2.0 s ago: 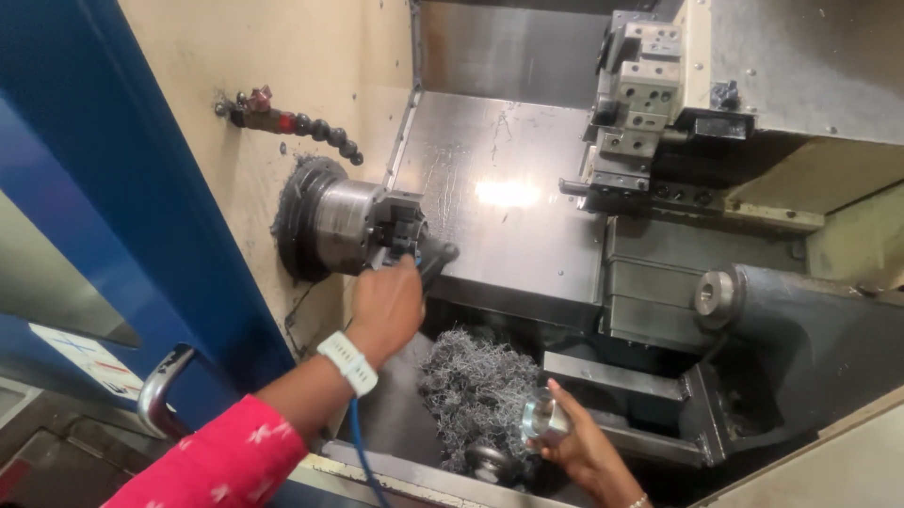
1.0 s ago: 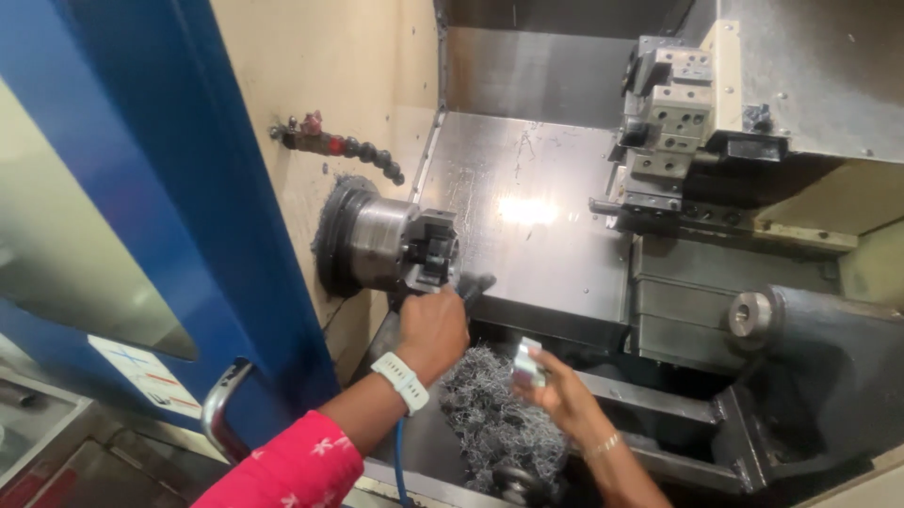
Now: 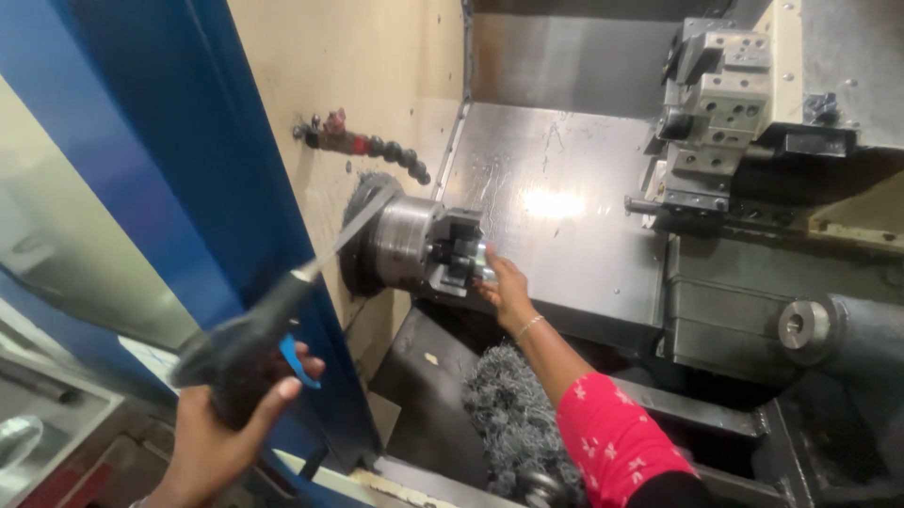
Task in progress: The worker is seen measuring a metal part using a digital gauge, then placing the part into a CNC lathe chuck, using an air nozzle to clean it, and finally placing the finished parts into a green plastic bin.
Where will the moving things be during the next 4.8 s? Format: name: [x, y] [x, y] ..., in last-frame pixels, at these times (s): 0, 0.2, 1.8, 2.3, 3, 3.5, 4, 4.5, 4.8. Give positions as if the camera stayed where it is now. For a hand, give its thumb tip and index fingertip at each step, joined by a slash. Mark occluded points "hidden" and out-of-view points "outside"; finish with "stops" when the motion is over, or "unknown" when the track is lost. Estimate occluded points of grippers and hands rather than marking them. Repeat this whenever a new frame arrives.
black air blow gun with blue trigger: [247, 346] [232, 343] hidden [193, 222] [210, 351] [292, 266] [411, 348] outside outside
shiny metal ring: [483, 264] [474, 264] [474, 265] [474, 266] [479, 291] [629, 506] outside outside outside
right hand: [488, 249]/[483, 256] [477, 252]/[475, 255] [476, 259]/[484, 262] [475, 262]/[481, 261] [483, 274]/[477, 278] [629, 507]/[645, 484] outside outside outside

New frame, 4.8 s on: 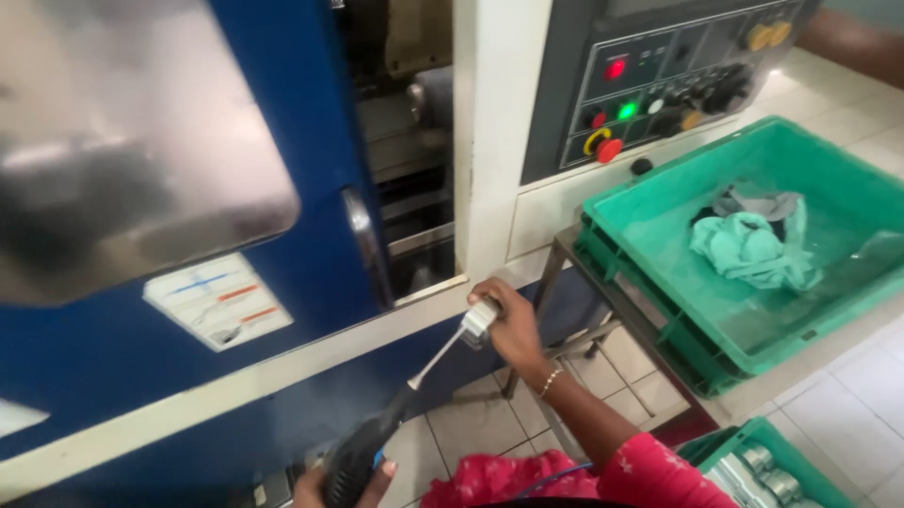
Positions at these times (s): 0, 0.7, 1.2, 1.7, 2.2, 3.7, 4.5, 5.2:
black air blow gun with blue trigger: [367, 444] [395, 454] [397, 404] [394, 423] [382, 450] [346, 444] [318, 424] [382, 267]
shiny metal ring: [479, 320] [493, 312] [505, 311] [504, 322] [503, 320] [505, 332] [500, 331] [566, 357]
left hand: [391, 464]/[370, 462] [417, 458]/[399, 465] [419, 427]/[398, 425] [401, 457]/[364, 446] [396, 474]/[372, 456] [369, 463]/[351, 446] [349, 453]/[337, 437] [416, 294]/[407, 273]
right hand: [479, 305]/[478, 295] [496, 305]/[490, 299] [508, 303]/[488, 288] [496, 319]/[496, 302] [484, 306]/[482, 298] [465, 295]/[473, 304] [469, 291]/[474, 306] [603, 334]/[574, 337]

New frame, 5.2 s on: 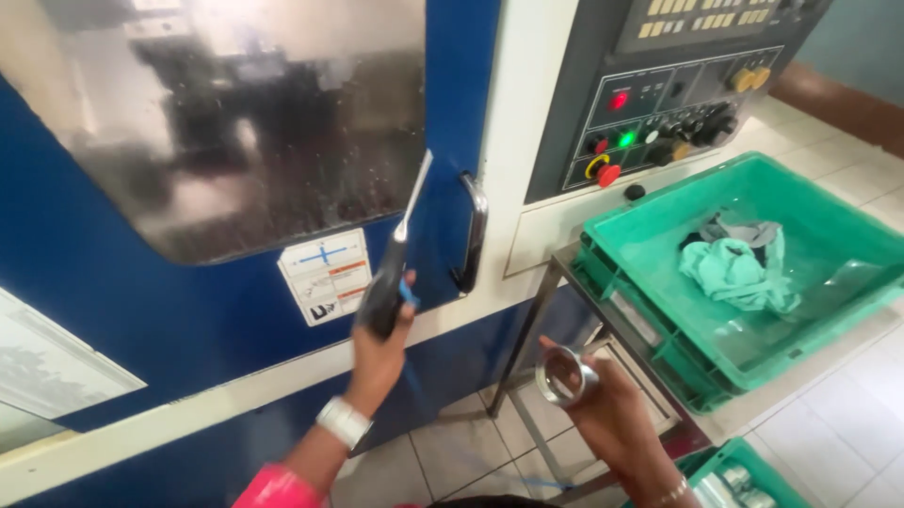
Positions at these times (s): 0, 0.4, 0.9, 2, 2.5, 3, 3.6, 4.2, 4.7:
black air blow gun with blue trigger: [386, 282] [446, 276] [452, 298] stops
shiny metal ring: [564, 377] [597, 417] [384, 503] hidden hidden hidden hidden hidden hidden
left hand: [418, 311]/[407, 289] [458, 305]/[440, 295] outside/[355, 503] unknown
right hand: [600, 354]/[571, 357] [628, 395]/[590, 401] [386, 441]/[367, 450] unknown

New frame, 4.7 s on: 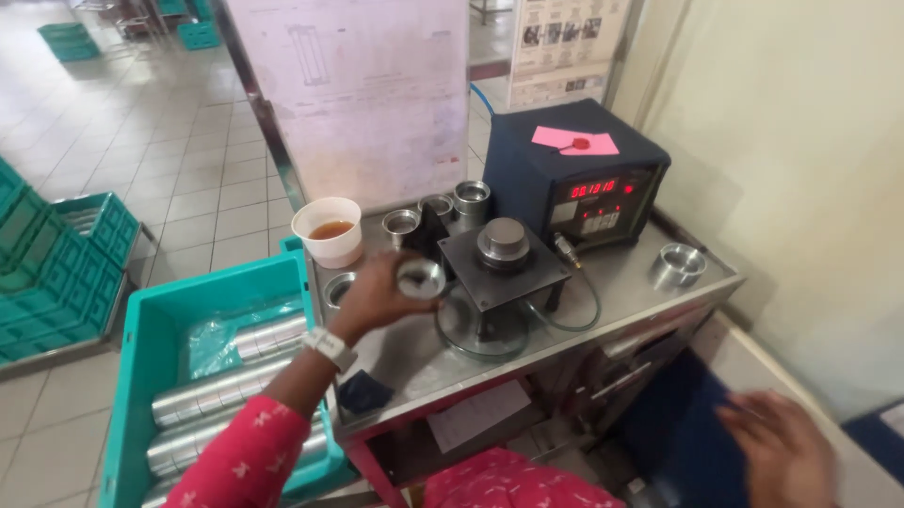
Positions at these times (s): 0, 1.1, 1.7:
left hand: [441, 308]/[424, 259] outside outside

